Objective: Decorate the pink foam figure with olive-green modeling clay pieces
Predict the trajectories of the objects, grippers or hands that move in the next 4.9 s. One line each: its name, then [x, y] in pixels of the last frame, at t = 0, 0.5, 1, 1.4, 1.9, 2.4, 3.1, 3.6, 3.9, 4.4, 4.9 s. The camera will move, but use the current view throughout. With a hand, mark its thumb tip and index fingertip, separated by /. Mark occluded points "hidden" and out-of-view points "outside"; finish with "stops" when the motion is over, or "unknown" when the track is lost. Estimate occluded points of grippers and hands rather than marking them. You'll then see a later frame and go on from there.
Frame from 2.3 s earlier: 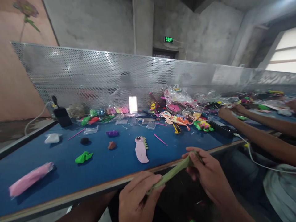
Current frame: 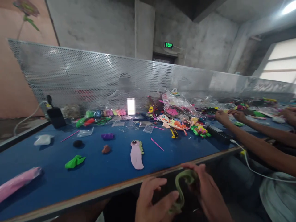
olive-green modeling clay: [181, 188] [172, 198] [176, 203] [175, 201] [174, 203] [166, 201] [168, 203] [161, 199] [166, 201] [166, 203] [165, 208]
left hand: [171, 200]/[175, 193] [173, 201]/[176, 193] [177, 209]/[177, 188] [177, 210]/[177, 195] [177, 218]/[173, 195] [167, 207]/[171, 199] [170, 206]/[171, 204] [163, 206]/[162, 191] [158, 203]/[161, 200] [172, 206]/[172, 192] [163, 206]/[163, 186]
right hand: [199, 166]/[184, 169] [173, 190]/[170, 190] [171, 212]/[162, 193] [171, 197]/[166, 191] [182, 183]/[171, 183] [175, 190]/[172, 191] [166, 203]/[162, 193] [175, 199]/[164, 180] [170, 195]/[170, 193] [169, 210]/[164, 200] [171, 202]/[163, 190]

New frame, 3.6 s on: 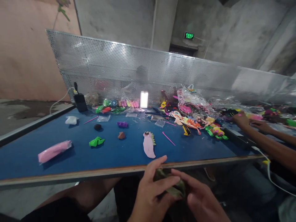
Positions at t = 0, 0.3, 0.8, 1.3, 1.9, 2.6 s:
olive-green modeling clay: [172, 185] [176, 188] [177, 191] [176, 194] [174, 176] [176, 177]
left hand: [174, 192]/[174, 179] [168, 189]/[173, 187] [182, 194]/[183, 182] [174, 192]/[175, 175] [159, 190]/[162, 183] [158, 180]/[162, 175]
right hand: [188, 188]/[175, 171] [181, 184]/[179, 183] [179, 196]/[173, 187] [182, 190]/[174, 179] [195, 174]/[185, 165] [193, 171]/[183, 163]

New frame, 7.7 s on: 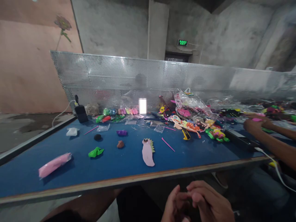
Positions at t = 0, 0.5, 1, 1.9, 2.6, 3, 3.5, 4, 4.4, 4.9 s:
olive-green modeling clay: hidden [170, 190] [183, 197] [155, 145] [145, 121] [140, 126] [144, 122] [141, 128] [145, 125] [141, 128]

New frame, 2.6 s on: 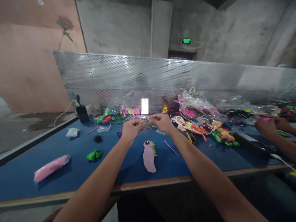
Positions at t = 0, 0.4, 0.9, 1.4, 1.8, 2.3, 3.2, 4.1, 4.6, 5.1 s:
olive-green modeling clay: [146, 123] [141, 128] [145, 123] [142, 129] [146, 126] [142, 129] [143, 129] [149, 125] [152, 123] [154, 125]
left hand: [147, 123]/[146, 123] [146, 129]/[143, 120] [140, 125]/[139, 123] [145, 133]/[145, 127] [142, 128]/[141, 126] [147, 133]/[146, 126] [142, 128]/[141, 125] [142, 127]/[146, 125] [141, 125]/[147, 127] [134, 122]/[138, 124]
right hand: [149, 122]/[148, 119] [145, 124]/[142, 124] [153, 118]/[153, 117] [142, 131]/[143, 128] [153, 119]/[151, 120] [145, 130]/[145, 126] [149, 125]/[151, 123] [141, 133]/[139, 127] [149, 125]/[146, 121] [157, 126]/[152, 123]

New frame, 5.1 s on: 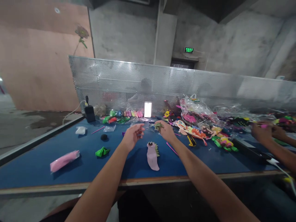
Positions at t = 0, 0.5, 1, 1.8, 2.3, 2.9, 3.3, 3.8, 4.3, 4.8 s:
olive-green modeling clay: [158, 127] [160, 128] [157, 127] [151, 125] [147, 124] [149, 129] [154, 130] [152, 131] [149, 128] [147, 130]
left hand: [140, 124]/[143, 126] [143, 126]/[145, 127] [144, 127]/[146, 128] [145, 128]/[147, 129] [149, 131]/[145, 123] [148, 132]/[150, 134] [150, 131]/[152, 138] [152, 134]/[152, 129] [144, 127]/[143, 127] [147, 130]/[146, 124]
right hand: [160, 128]/[156, 125] [159, 122]/[159, 124] [157, 125]/[159, 123] [164, 116]/[164, 124] [162, 117]/[150, 119] [148, 139]/[149, 121] [151, 129]/[149, 128] [151, 124]/[150, 128] [153, 123]/[152, 125] [149, 129]/[145, 126]

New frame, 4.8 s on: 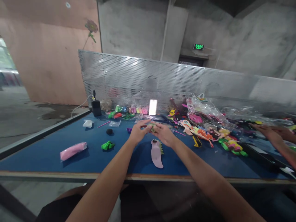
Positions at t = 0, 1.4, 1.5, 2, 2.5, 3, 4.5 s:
olive-green modeling clay: [152, 128] [148, 126] [148, 126] [153, 122] [163, 126] [159, 132] [160, 130]
left hand: [152, 127]/[151, 121] [153, 129]/[149, 118] [153, 129]/[151, 124] [149, 123]/[151, 117] [155, 129]/[156, 123] [156, 131]/[157, 125] [153, 125]/[152, 128]
right hand: [154, 126]/[150, 124] [152, 129]/[151, 127] [153, 127]/[152, 126] [155, 125]/[152, 125] [158, 120]/[160, 123] [158, 121]/[153, 131] [152, 130]/[153, 132]

